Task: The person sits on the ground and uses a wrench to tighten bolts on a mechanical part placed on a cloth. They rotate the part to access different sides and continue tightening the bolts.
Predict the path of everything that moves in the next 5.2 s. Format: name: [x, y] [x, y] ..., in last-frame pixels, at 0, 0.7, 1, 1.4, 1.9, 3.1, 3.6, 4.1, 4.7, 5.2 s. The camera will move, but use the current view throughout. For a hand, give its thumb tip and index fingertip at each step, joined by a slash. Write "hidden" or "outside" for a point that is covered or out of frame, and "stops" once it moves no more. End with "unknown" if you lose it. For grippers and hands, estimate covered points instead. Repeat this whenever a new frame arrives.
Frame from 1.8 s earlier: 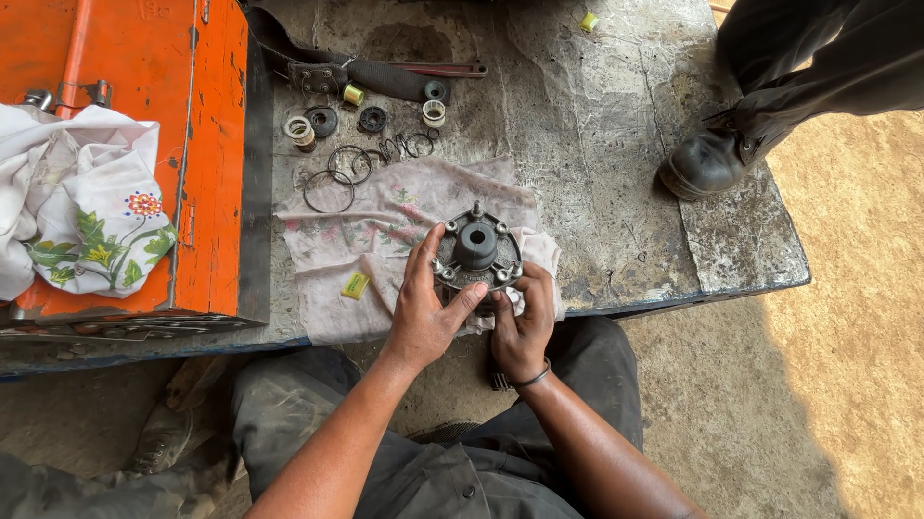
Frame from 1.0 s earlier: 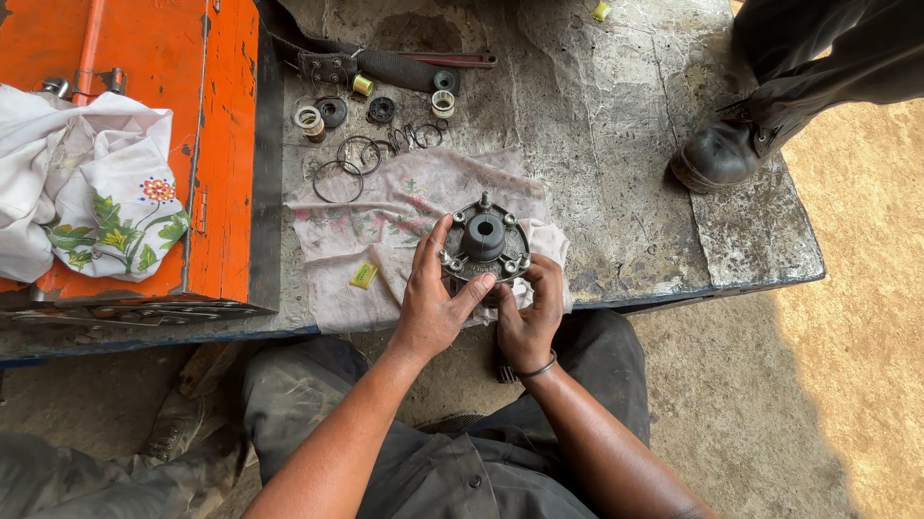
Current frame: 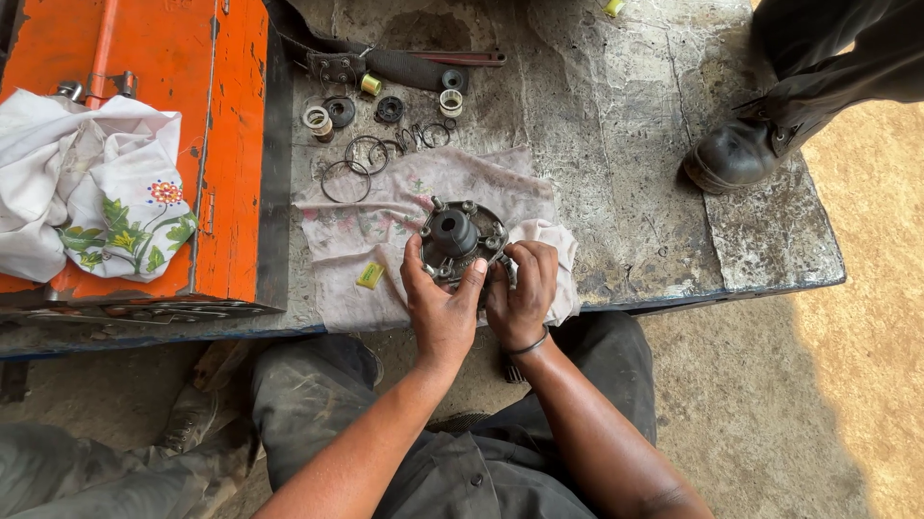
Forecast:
metal valve body with black rubber cap: [463, 249] [463, 255] [463, 243] [460, 244] [461, 243] [494, 241] [487, 243] [484, 243] stops
left hand: [481, 265]/[419, 237] [473, 272]/[419, 231] [473, 255]/[415, 222] [476, 251]/[417, 226] [474, 255]/[418, 223] [480, 242]/[466, 228] [470, 242]/[456, 239] [470, 242]/[467, 231] [464, 239]/[462, 232] [465, 238]/[445, 232]
right hand: [499, 262]/[506, 248] [497, 270]/[492, 254] [488, 261]/[500, 246] [490, 252]/[502, 241] [488, 256]/[499, 241] [499, 185]/[494, 185] [488, 187]/[489, 185] [486, 188]/[485, 185] [485, 189]/[486, 185] [478, 189]/[480, 185]

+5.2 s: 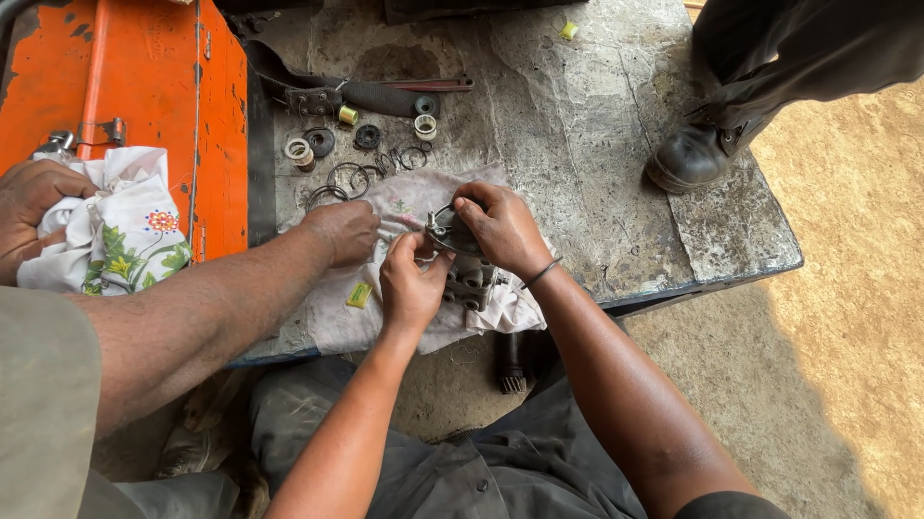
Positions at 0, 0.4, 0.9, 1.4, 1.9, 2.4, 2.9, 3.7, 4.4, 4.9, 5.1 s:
metal valve body with black rubber cap: [462, 257] [458, 260] [462, 258] [468, 258] [459, 259] [461, 259] [455, 264] [424, 267] [425, 274] [440, 276] [439, 276]
silver ring wrench: hidden hidden hidden hidden [745, 249] [745, 249] [745, 249] [490, 303] [504, 268] [486, 214] [467, 213]
left hand: [450, 253]/[431, 248] [440, 253]/[439, 248] [440, 251]/[429, 249] [447, 251]/[439, 251] [435, 256]/[431, 248] [437, 252]/[409, 223] [479, 248]/[454, 206] [406, 256]/[385, 227] [415, 247]/[401, 212] [434, 248]/[416, 209] [435, 248]/[421, 207]
right hand: [458, 205]/[460, 201] [452, 205]/[453, 202] [454, 204]/[455, 201] [464, 206]/[467, 204] [453, 205]/[456, 202] [454, 205]/[454, 197] [686, 193]/[618, 172] [490, 317]/[481, 283] [497, 277]/[480, 259] [463, 199]/[464, 219] [437, 187]/[446, 214]

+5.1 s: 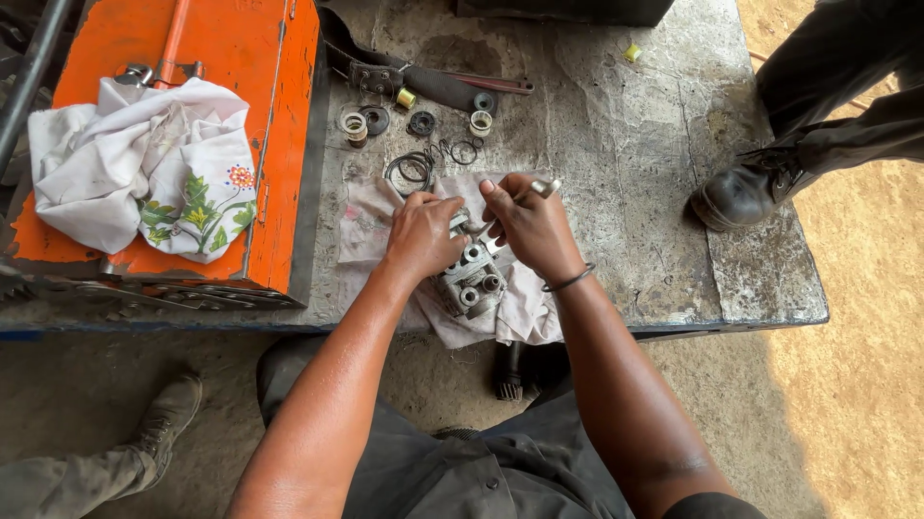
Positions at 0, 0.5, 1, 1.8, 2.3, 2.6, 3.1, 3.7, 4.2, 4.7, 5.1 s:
silver ring wrench: [511, 213] [535, 193] [524, 200] [542, 210] [495, 230] [519, 222] [529, 203] [533, 206] [503, 224] [514, 209] [506, 197]
left hand: [466, 242]/[459, 200] [466, 241]/[461, 203] [464, 247]/[460, 205] [447, 227]/[454, 205] [449, 225]/[453, 204] [446, 223]/[451, 203] [449, 222]/[451, 203] [448, 226]/[453, 206] [433, 226]/[436, 205] [446, 225]/[439, 209] [440, 218]/[438, 205]
right hand: [488, 183]/[490, 211] [540, 179]/[525, 195] [522, 183]/[513, 198] [563, 180]/[549, 196] [487, 217]/[487, 226] [544, 191]/[530, 197] [529, 188]/[520, 194] [543, 190]/[535, 197] [528, 199]/[518, 206] [532, 182]/[520, 197] [508, 174]/[496, 188]

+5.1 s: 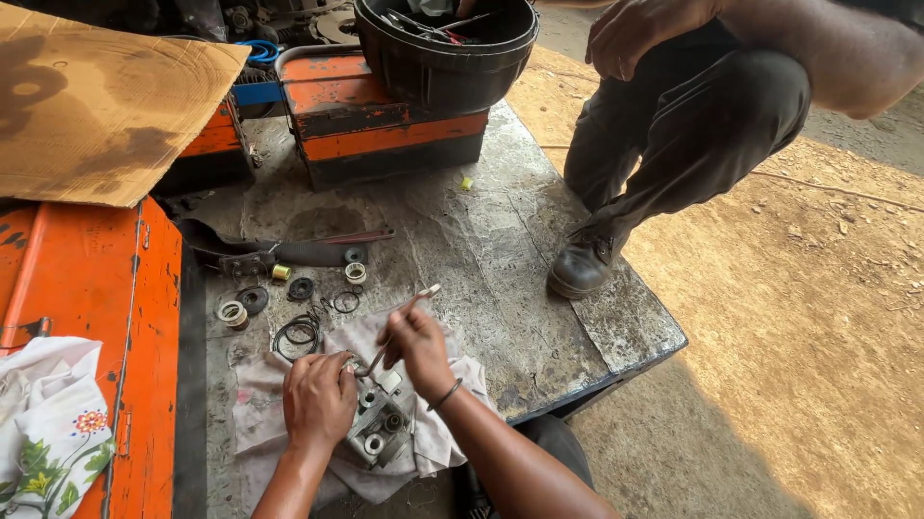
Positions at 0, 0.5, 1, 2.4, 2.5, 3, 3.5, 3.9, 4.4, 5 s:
metal valve body with black rubber cap: [374, 417] [391, 417] [393, 412] [395, 410] [395, 412] [393, 422] [394, 424] [380, 427] [376, 423] [378, 430]
silver ring wrench: [399, 329] [434, 322] [422, 329] [414, 326] [416, 332] [428, 335] [433, 344] [417, 338] [405, 336] [414, 339]
left hand: [347, 366]/[343, 353] [363, 365]/[361, 352] [363, 360]/[364, 350] [373, 374]/[367, 347] [371, 376]/[366, 348] [364, 391]/[369, 363] [374, 394]/[371, 365] [370, 386]/[364, 360] [387, 368]/[351, 361] [390, 378]/[356, 376]
right hand: [393, 309]/[387, 324] [439, 298]/[433, 315] [418, 319]/[412, 331] [406, 312]/[411, 289] [414, 332]/[426, 320] [431, 329]/[461, 323] [450, 332]/[471, 322] [425, 335]/[444, 317] [404, 322]/[406, 284] [413, 304]/[422, 303]

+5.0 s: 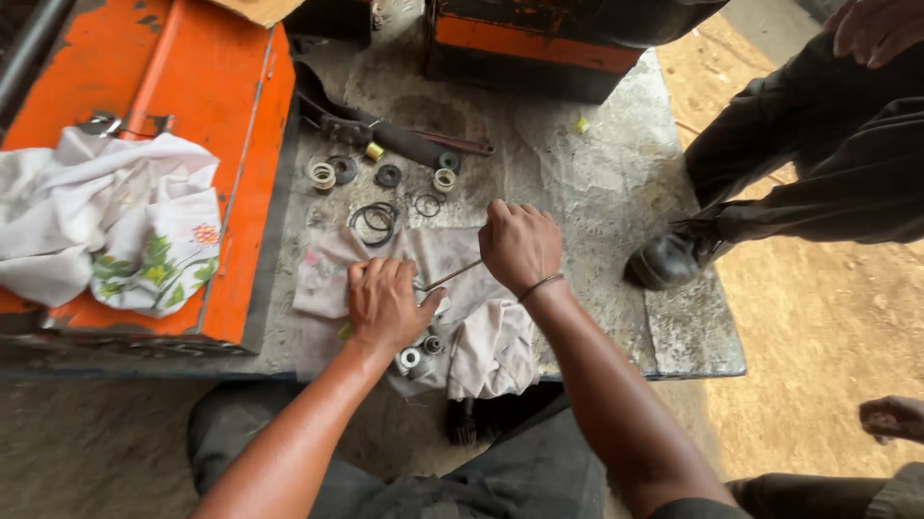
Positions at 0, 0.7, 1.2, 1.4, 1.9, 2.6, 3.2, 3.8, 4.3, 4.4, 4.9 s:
metal valve body with black rubber cap: [414, 333] [422, 304] [432, 307] [432, 307] [424, 310] [421, 311] [410, 327] [425, 313] [428, 313] stops
silver ring wrench: [475, 264] [480, 276] [469, 261] [468, 262] [450, 274] [412, 272] [427, 266] [440, 261] [464, 267] [476, 265] [415, 285]
left hand: [440, 292]/[409, 277] [437, 325]/[404, 236] [423, 300]/[415, 245] [415, 295]/[415, 248] [399, 295]/[405, 249] [407, 298]/[406, 249] [391, 293]/[404, 249] [399, 299]/[401, 262] [404, 300]/[406, 262] [408, 302]/[406, 262] [416, 299]/[416, 253]
right hand: [487, 230]/[495, 233] [445, 284]/[471, 282] [447, 278]/[460, 279] [446, 274]/[454, 268] [480, 233]/[478, 238] [408, 227]/[406, 239] [371, 283]/[383, 287] [478, 220]/[457, 217] [515, 228]/[499, 229] [522, 219]/[509, 221] [422, 257]/[421, 273]

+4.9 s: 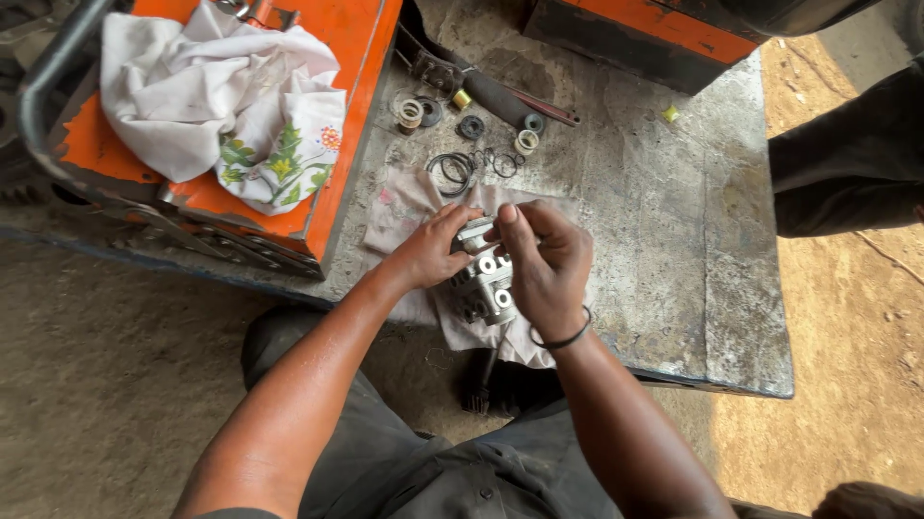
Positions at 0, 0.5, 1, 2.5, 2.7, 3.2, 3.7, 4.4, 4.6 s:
metal valve body with black rubber cap: [487, 274] [490, 270] [486, 277] [467, 272] [467, 269] [490, 261] [472, 266] [486, 268] [491, 270]
silver ring wrench: [500, 236] [523, 233] [525, 229] [520, 241] [534, 267] [534, 290] [526, 298] [546, 287] [562, 262]
left hand: [471, 257]/[480, 211] [468, 251]/[481, 213] [475, 219]/[474, 220] [444, 227]/[438, 191] [449, 261]/[443, 205] [487, 235]/[485, 202] [436, 218]/[450, 216] [495, 234]/[502, 180] [494, 244]/[516, 201]
right hand: [515, 208]/[504, 225] [538, 231]/[556, 227] [524, 243]/[566, 234] [534, 246]/[565, 252] [517, 282]/[526, 287] [475, 300]/[505, 296] [509, 287]/[494, 308] [570, 311]/[572, 318] [591, 275]/[592, 281]

